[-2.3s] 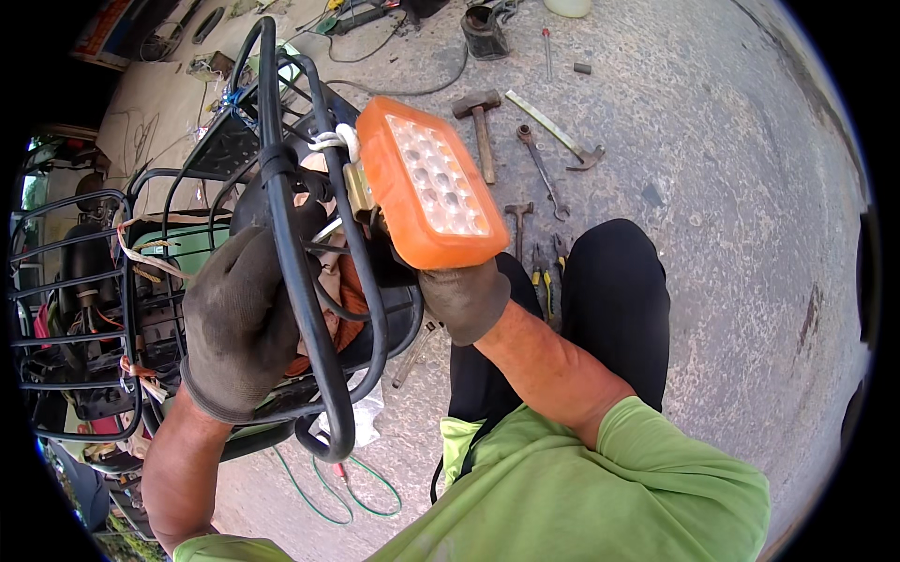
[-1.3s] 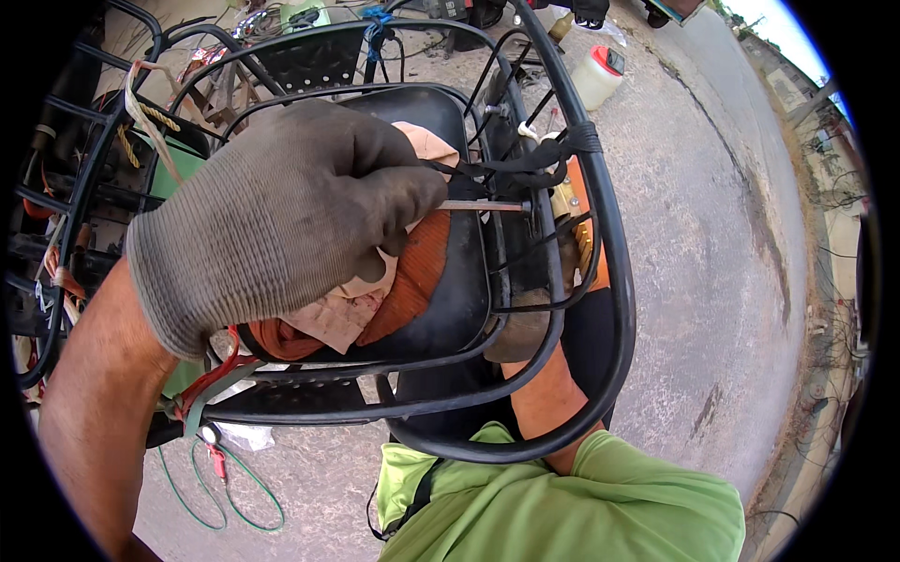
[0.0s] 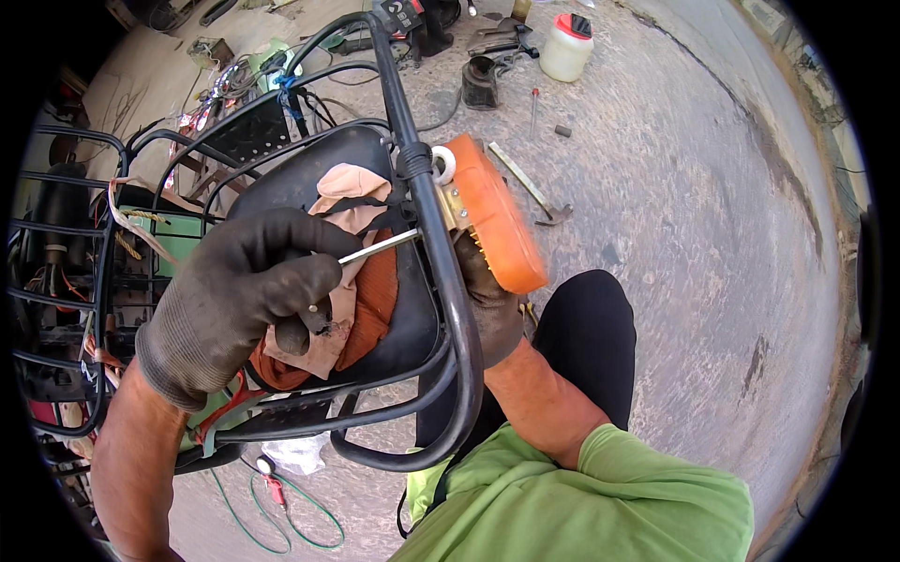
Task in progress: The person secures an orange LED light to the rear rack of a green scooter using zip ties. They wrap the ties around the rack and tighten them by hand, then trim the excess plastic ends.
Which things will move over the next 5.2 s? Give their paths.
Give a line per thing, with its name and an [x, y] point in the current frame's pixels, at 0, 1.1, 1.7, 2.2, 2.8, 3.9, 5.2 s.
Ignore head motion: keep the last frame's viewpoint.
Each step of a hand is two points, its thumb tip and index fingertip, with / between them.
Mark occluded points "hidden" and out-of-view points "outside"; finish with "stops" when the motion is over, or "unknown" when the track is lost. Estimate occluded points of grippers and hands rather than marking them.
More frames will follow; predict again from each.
orange LED light: [495, 214] [462, 220] [457, 222] [455, 222] [453, 221] [453, 224] [442, 225]
silver hex key: [368, 251] [367, 242] [362, 243] [330, 254] [351, 246] [354, 245] [319, 248]
left hand: [336, 258]/[341, 253] [322, 229]/[331, 255] [323, 253]/[328, 238] [290, 214]/[325, 238] [328, 289]/[331, 270] [327, 256]/[321, 239] [309, 281]/[310, 247]
right hand: [436, 239]/[406, 224] [426, 265]/[420, 222] [418, 270]/[416, 224] [414, 264]/[412, 222] [421, 259]/[418, 214] [421, 251]/[416, 205] [413, 258]/[407, 221]

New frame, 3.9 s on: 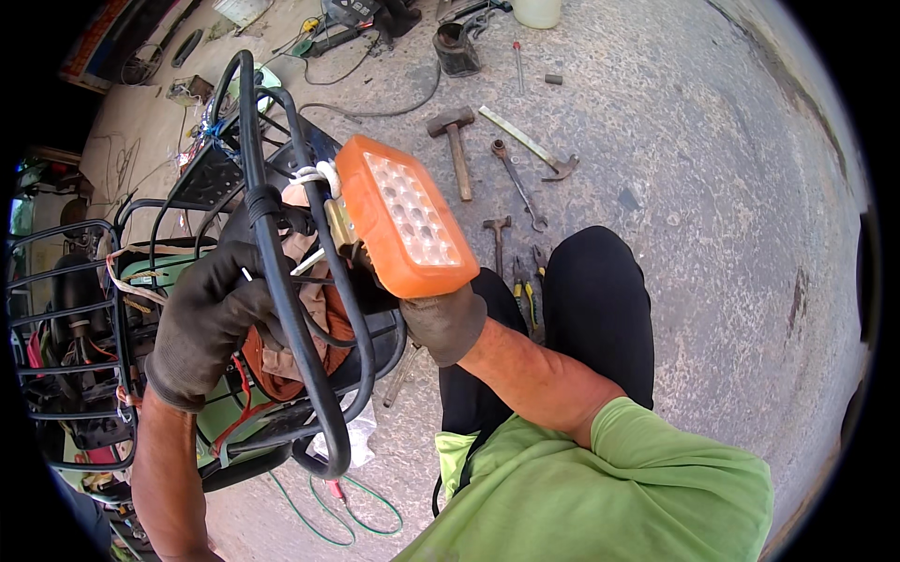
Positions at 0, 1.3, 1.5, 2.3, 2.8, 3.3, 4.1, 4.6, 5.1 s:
orange LED light: [406, 216] [394, 223] [405, 219] [405, 220] [394, 219] [404, 214] [387, 224] stops
silver hex key: [302, 266] [277, 274] [278, 271] [267, 277] [291, 264] [300, 261] [284, 279] [283, 268] [289, 272]
left hand: [273, 286]/[276, 266] [274, 306]/[269, 276] [281, 292]/[272, 266] [254, 276]/[263, 263] [264, 286]/[251, 281] [270, 296]/[268, 280] [287, 319]/[287, 311] [275, 283]/[268, 262] [248, 278]/[290, 279]
right hand: [372, 254]/[368, 205] [350, 269]/[347, 230] [353, 262]/[352, 222] [351, 268]/[347, 208] [355, 273]/[371, 222] [371, 260]/[365, 218] [349, 280]/[370, 218] [361, 269]/[363, 225] [347, 278]/[364, 232]

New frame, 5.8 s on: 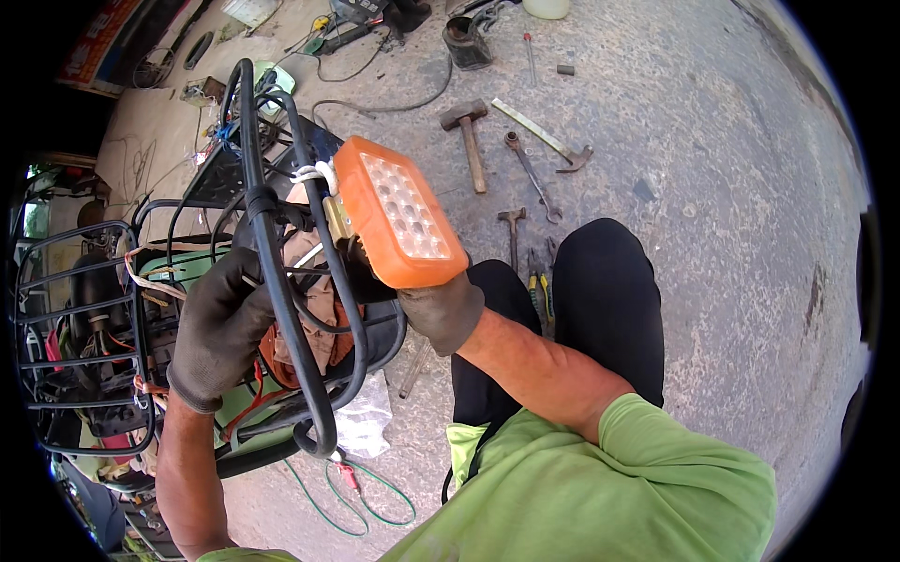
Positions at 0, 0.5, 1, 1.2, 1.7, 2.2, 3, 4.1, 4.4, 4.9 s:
orange LED light: [399, 211] [402, 210] [399, 215] [407, 212] [428, 195] [406, 210] [397, 212] [390, 225] [396, 218] [383, 218]
silver hex key: [301, 261] [304, 256] [298, 266] [309, 262] [313, 261] [295, 258] [266, 254] hidden hidden hidden
left hand: [279, 288]/[274, 286] [253, 272]/[279, 274] [231, 263]/[288, 281] [246, 281]/[298, 304] [306, 290]/[321, 306] [276, 274]/[272, 272] [258, 281]/[264, 285] [298, 295]/[285, 294] [301, 298]/[288, 300] [305, 323]/[299, 312]
right hand: [361, 266]/[371, 222] [360, 267]/[374, 218] [357, 272]/[370, 220] [369, 269]/[378, 223] [402, 224]/[368, 219] [360, 232]/[319, 231] [422, 155]/[392, 119] [346, 245]/[317, 165] [403, 331]/[364, 131] [371, 295]/[347, 138]

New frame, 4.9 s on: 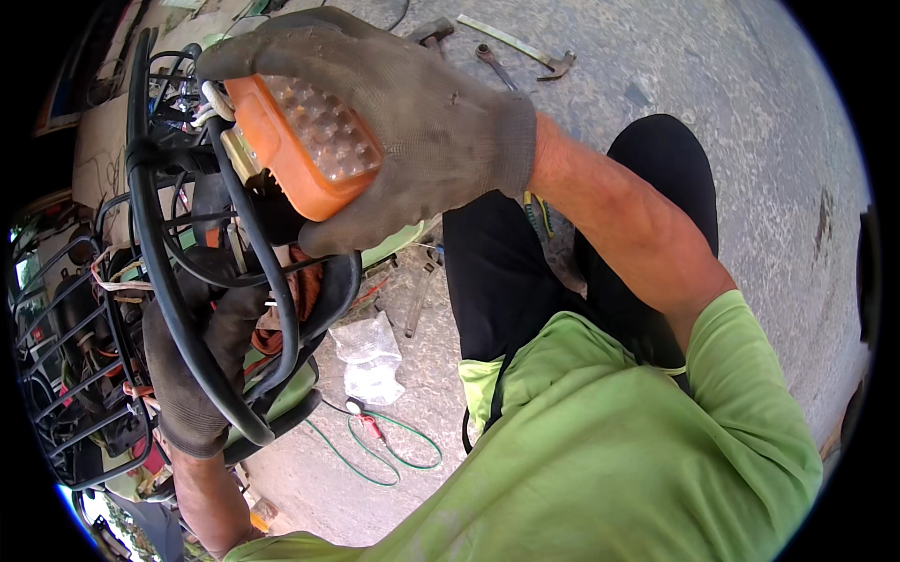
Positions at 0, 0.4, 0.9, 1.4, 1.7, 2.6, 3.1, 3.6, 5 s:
orange LED light: [302, 140] [310, 137] [333, 110] [359, 103] [353, 98] [359, 100] [339, 110] [335, 130] [311, 150]
silver hex key: hidden [236, 245] [194, 177] [210, 147] [202, 148] [210, 157] [194, 160] [250, 193] hidden
left hand: [253, 284]/[247, 274] [251, 273]/[245, 263] [204, 197]/[215, 208] [207, 159]/[232, 166] [206, 165]/[231, 171] [230, 179]/[241, 181] [219, 176]/[204, 169] [257, 313]/[241, 246] [186, 126]/[187, 114]
right hand: [310, 235]/[242, 65] [301, 255]/[254, 68] [329, 242]/[277, 45] [294, 247]/[281, 25] [306, 245]/[279, 27] [349, 232]/[290, 44] [330, 243]/[285, 43] [327, 235]/[281, 53] [286, 262]/[268, 70]

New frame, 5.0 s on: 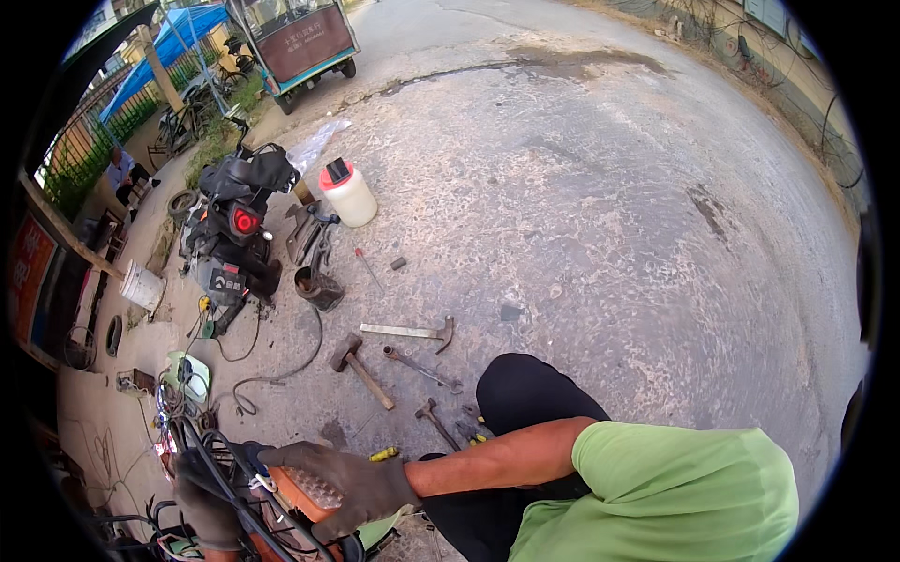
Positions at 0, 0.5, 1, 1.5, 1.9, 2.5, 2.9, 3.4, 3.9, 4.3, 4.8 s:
silver hex key: hidden [293, 509] [284, 510] [283, 519] [282, 528] [281, 542] [277, 540] [280, 526] stops
black fabric strap: [255, 485] [255, 485] [252, 509] [245, 535] [244, 532] [233, 516] [236, 502] stops
left hand: [219, 470]/[215, 461] [293, 522]/[283, 499] [242, 490]/[249, 489] [271, 551]/[261, 525] [253, 546]/[264, 537] [201, 510]/[226, 512] [257, 540]/[298, 553] [308, 551]/[316, 543] [324, 533]/[316, 518] [328, 544]/[317, 532] [321, 537]/[313, 527]
right hand: [319, 538]/[267, 449] [327, 533]/[274, 445] [322, 536]/[268, 448] [326, 541]/[269, 447] [331, 535]/[268, 448] [328, 525]/[269, 442] [330, 530]/[269, 445] [334, 532]/[269, 447] [336, 534]/[264, 447] [296, 536]/[271, 450] [308, 522]/[263, 447]

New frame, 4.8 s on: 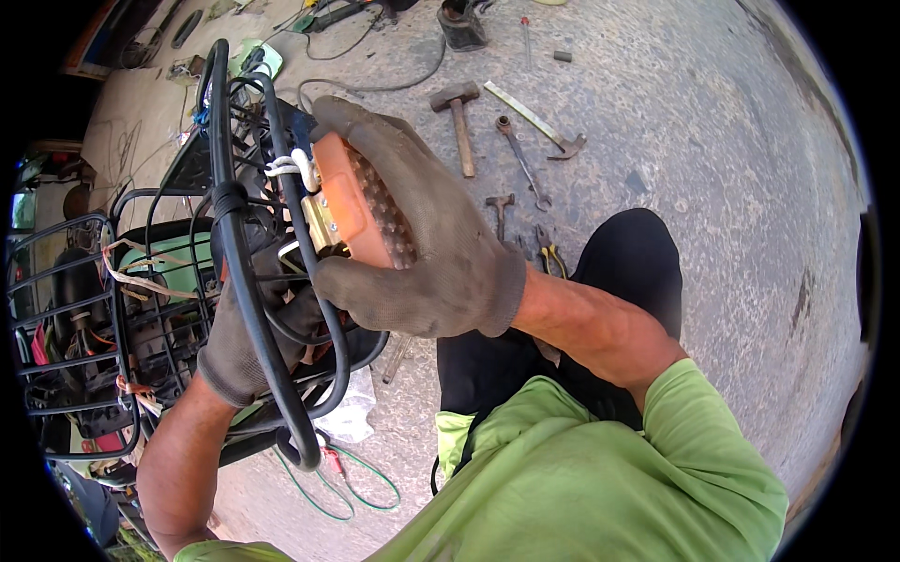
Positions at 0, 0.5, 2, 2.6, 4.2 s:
silver hex key: [284, 256] [286, 245] [297, 237] stops
black fabric strap: [232, 201] [232, 201] [216, 218] [215, 195] [212, 267]
left hand: [328, 298]/[325, 277] [305, 260]/[299, 229] [277, 225]/[261, 181] [234, 188]/[236, 152] [224, 283]/[216, 202]
right hand: [336, 278]/[340, 117] [333, 273]/[339, 119] [344, 252]/[341, 108] [339, 257]/[344, 114] [332, 262]/[341, 116]

